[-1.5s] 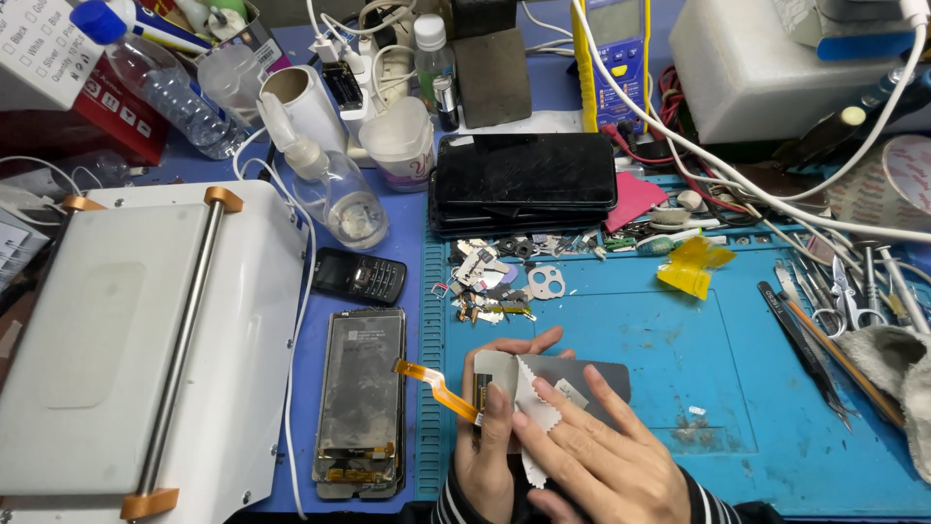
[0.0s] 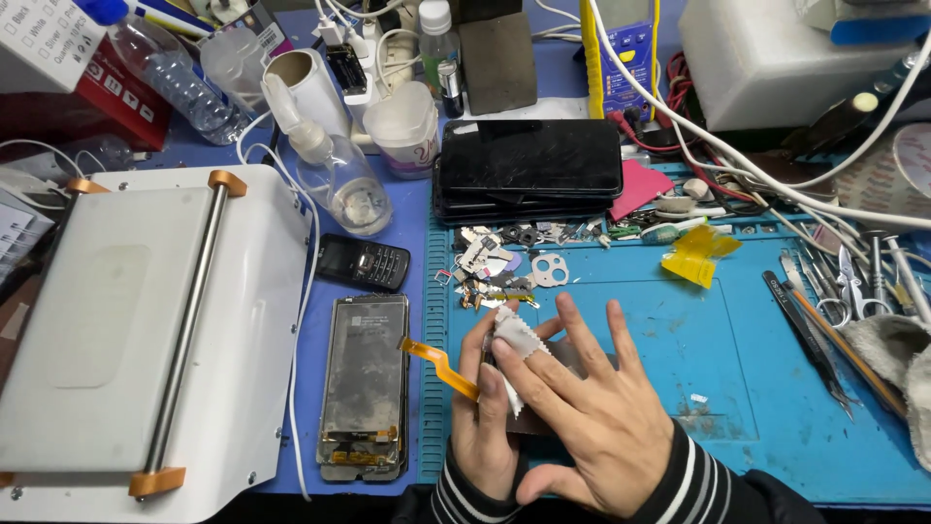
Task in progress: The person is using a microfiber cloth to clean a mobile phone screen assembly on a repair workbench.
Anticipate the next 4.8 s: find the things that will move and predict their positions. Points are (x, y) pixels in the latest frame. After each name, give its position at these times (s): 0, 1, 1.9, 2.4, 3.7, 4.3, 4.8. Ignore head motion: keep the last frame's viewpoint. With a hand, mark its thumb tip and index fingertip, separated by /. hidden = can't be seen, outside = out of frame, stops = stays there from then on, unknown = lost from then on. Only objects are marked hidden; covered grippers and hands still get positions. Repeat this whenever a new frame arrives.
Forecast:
phone screen assembly with flex cable: (541, 384) (536, 381) (538, 386) (541, 383) (548, 395) (549, 403) (550, 404)
white microfiber cloth: (515, 346) (514, 388) (643, 315) (521, 321) (504, 338) (530, 358) (519, 347)
left hand: (490, 375)/(503, 309) (461, 369)/(508, 325) (461, 375)/(490, 311) (491, 382)/(517, 332) (511, 406)/(518, 357) (509, 406)/(504, 342) (512, 410)/(512, 362)
right hand: (516, 494)/(504, 353) (534, 480)/(509, 398) (628, 372)/(637, 325) (509, 438)/(500, 345) (513, 446)/(491, 365) (544, 467)/(522, 379) (533, 458)/(508, 370)

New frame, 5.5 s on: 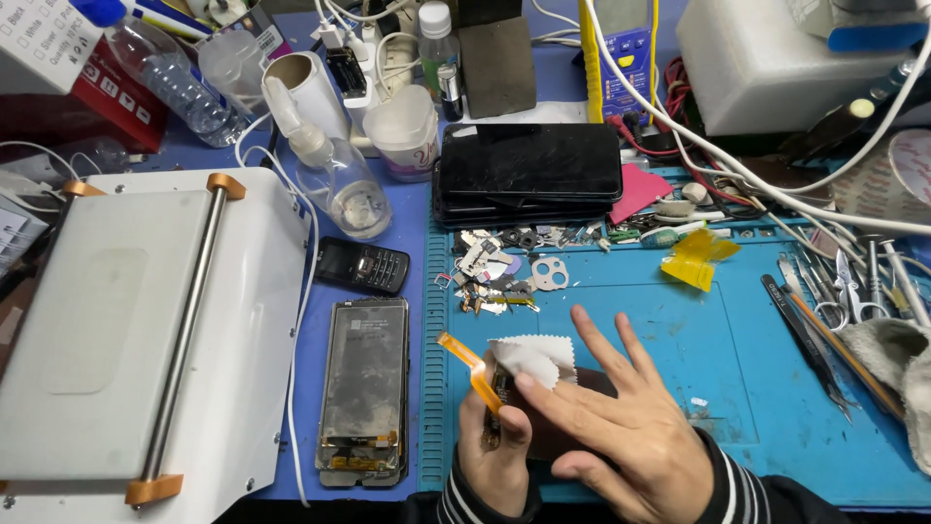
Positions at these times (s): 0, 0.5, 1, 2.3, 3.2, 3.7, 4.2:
phone screen assembly with flex cable: (556, 409) (549, 405) (548, 410) (545, 396) (539, 403) (537, 398) (531, 398)
white microfiber cloth: (534, 360) (525, 353) (502, 347) (536, 356) (497, 340) (502, 361) (563, 365)
left hand: (518, 415)/(513, 354) (513, 410)/(504, 360) (520, 421)/(525, 365) (531, 408)/(525, 340) (544, 433)/(538, 352) (537, 421)/(541, 354) (489, 408)/(529, 347)
right hand: (558, 460)/(530, 379) (545, 460)/(519, 372) (516, 467)/(495, 378) (571, 462)/(544, 377) (527, 457)/(498, 363) (550, 474)/(510, 385) (609, 474)/(567, 385)

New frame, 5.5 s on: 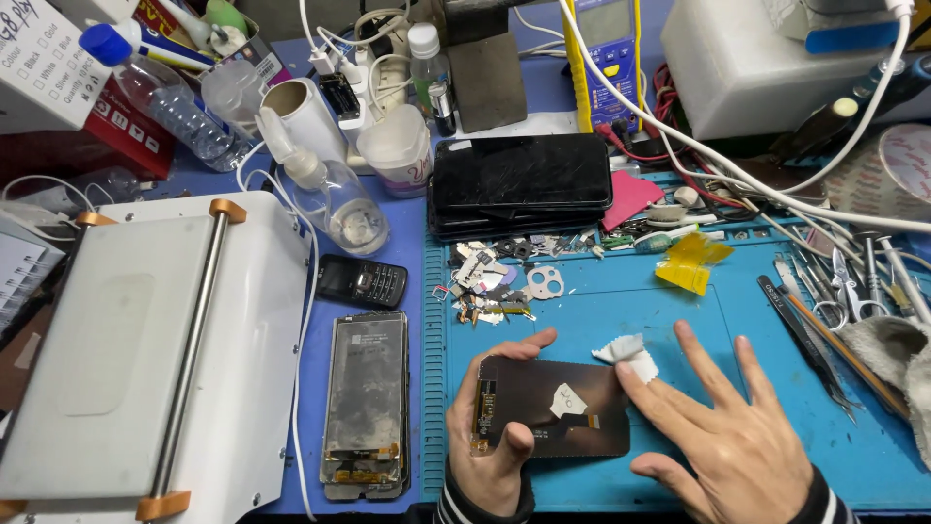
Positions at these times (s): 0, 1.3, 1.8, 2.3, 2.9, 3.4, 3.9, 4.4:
phone screen assembly with flex cable: (553, 409) (572, 384) (586, 392) (609, 422) (594, 420) (481, 374) stops
white microfiber cloth: (626, 355) hidden (635, 282) (632, 296) (612, 293) (620, 381) (576, 409) (555, 385)
left hand: (535, 428)/(536, 357) (565, 457)/(534, 346) (530, 448)/(557, 327) (609, 517)/(613, 365) (525, 398)/(532, 384) (395, 381)/(511, 334) (403, 382)/(509, 345) (401, 374)/(460, 322)
right hand: (629, 468)/(626, 368) (665, 412)/(664, 342) (653, 386)/(662, 304) (662, 388)/(659, 304) (651, 385)/(647, 299) (655, 429)/(657, 385) (589, 464)/(581, 429) (538, 483)/(547, 405)

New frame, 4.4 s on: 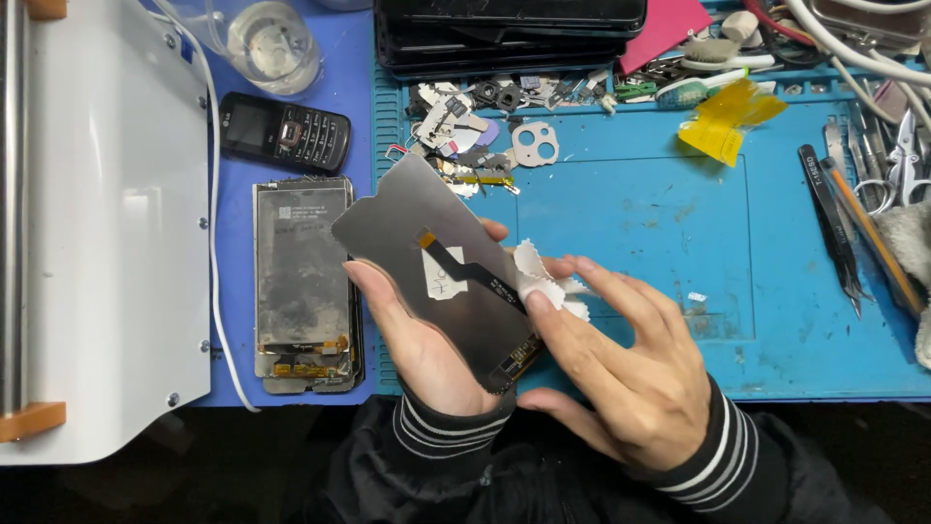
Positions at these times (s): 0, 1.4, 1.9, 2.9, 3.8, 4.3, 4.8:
phone screen assembly with flex cable: (449, 274) (464, 287) (511, 290) (545, 299) (557, 320) hidden hidden
white microfiber cloth: (544, 281) (554, 279) (576, 214) (665, 194) (613, 202) (625, 184) (582, 209)
left hand: (343, 271)/(423, 200) (373, 283)/(454, 204) (437, 287)/(457, 236) (462, 281)/(570, 229) (491, 291)/(528, 232) unknown
right hand: (517, 390)/(534, 307) (555, 343)/(529, 302) (540, 402)/(554, 229) (634, 327)/(681, 222) (582, 378)/(598, 221) (595, 369)/(614, 209) (585, 379)/(607, 222)

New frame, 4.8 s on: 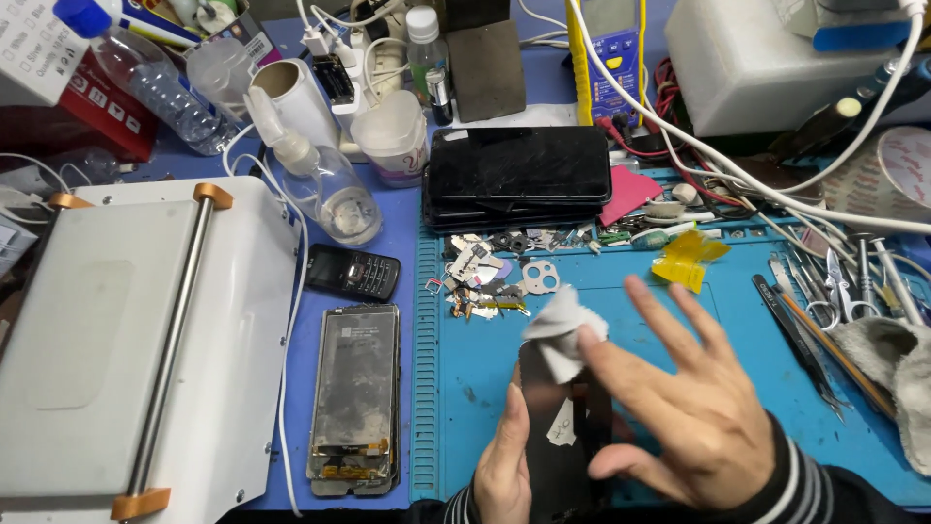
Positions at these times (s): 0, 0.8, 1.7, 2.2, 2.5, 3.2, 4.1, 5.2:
white microfiber cloth: (564, 332) (596, 337) (569, 341) (554, 350) (588, 284) (643, 336) (587, 329) (565, 320)
right hand: (581, 473)/(582, 341) (627, 419)/(640, 311) (580, 403)/(558, 349) (556, 446)/(542, 358) (583, 403)/(592, 284) (666, 344)/(674, 315) (600, 438)/(585, 353) (592, 471)/(563, 352)

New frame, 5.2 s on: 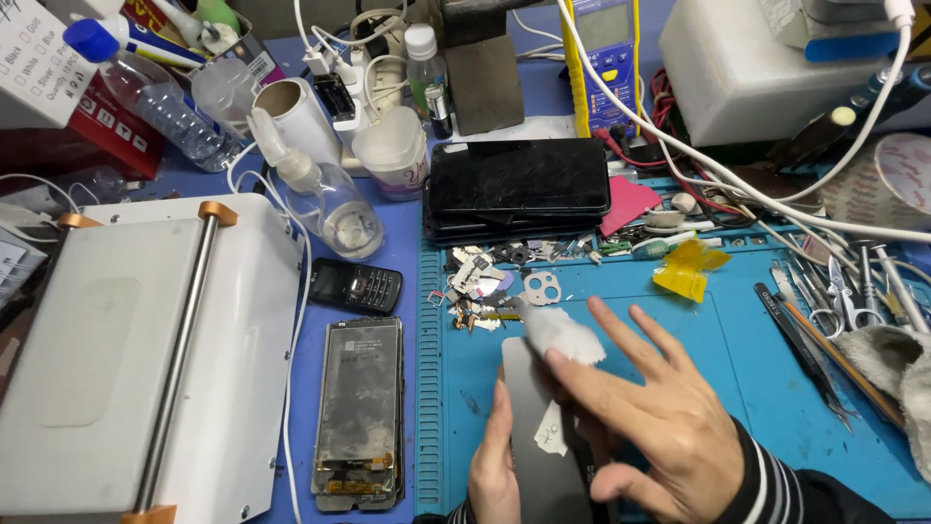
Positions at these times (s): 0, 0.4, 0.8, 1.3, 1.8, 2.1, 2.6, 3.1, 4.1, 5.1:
phone screen assembly with flex cable: (554, 434) (560, 445) (563, 450) (573, 448) (569, 441) (568, 441) (564, 455) (564, 458) (561, 458) (571, 467)
white microfiber cloth: (560, 335) (539, 366) (534, 373) (538, 362) (549, 308) (560, 329) (537, 352) (570, 328) (577, 295) (566, 348)
left hand: (499, 403)/(522, 364) (502, 405)/(527, 364) (508, 410)/(541, 373) (515, 421)/(532, 384) (510, 414)/(527, 371) (514, 419)/(526, 374) (508, 422)/(521, 384) (506, 407)/(515, 362) (502, 398)/(540, 340) (540, 417)/(555, 346)
right hand: (589, 488)/(559, 367) (586, 507)/(543, 389) (582, 510)/(540, 393) (571, 510)/(542, 376) (580, 463)/(559, 345) (583, 469)/(561, 357) (573, 492)/(549, 371) (602, 461)/(581, 355) (623, 418)/(610, 324) (580, 405)/(574, 369)

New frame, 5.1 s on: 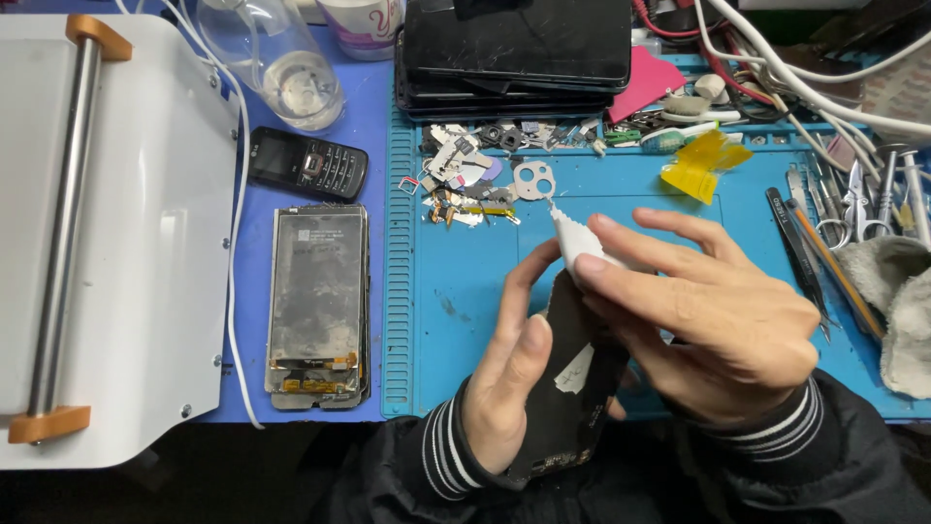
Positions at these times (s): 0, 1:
phone screen assembly with flex cable: (567, 374) (588, 392)
white microfiber cloth: (579, 242) (612, 282)
left hand: (542, 320)/(557, 240) (560, 333)/(594, 247)
right hand: (586, 308)/(588, 267) (650, 334)/(642, 299)

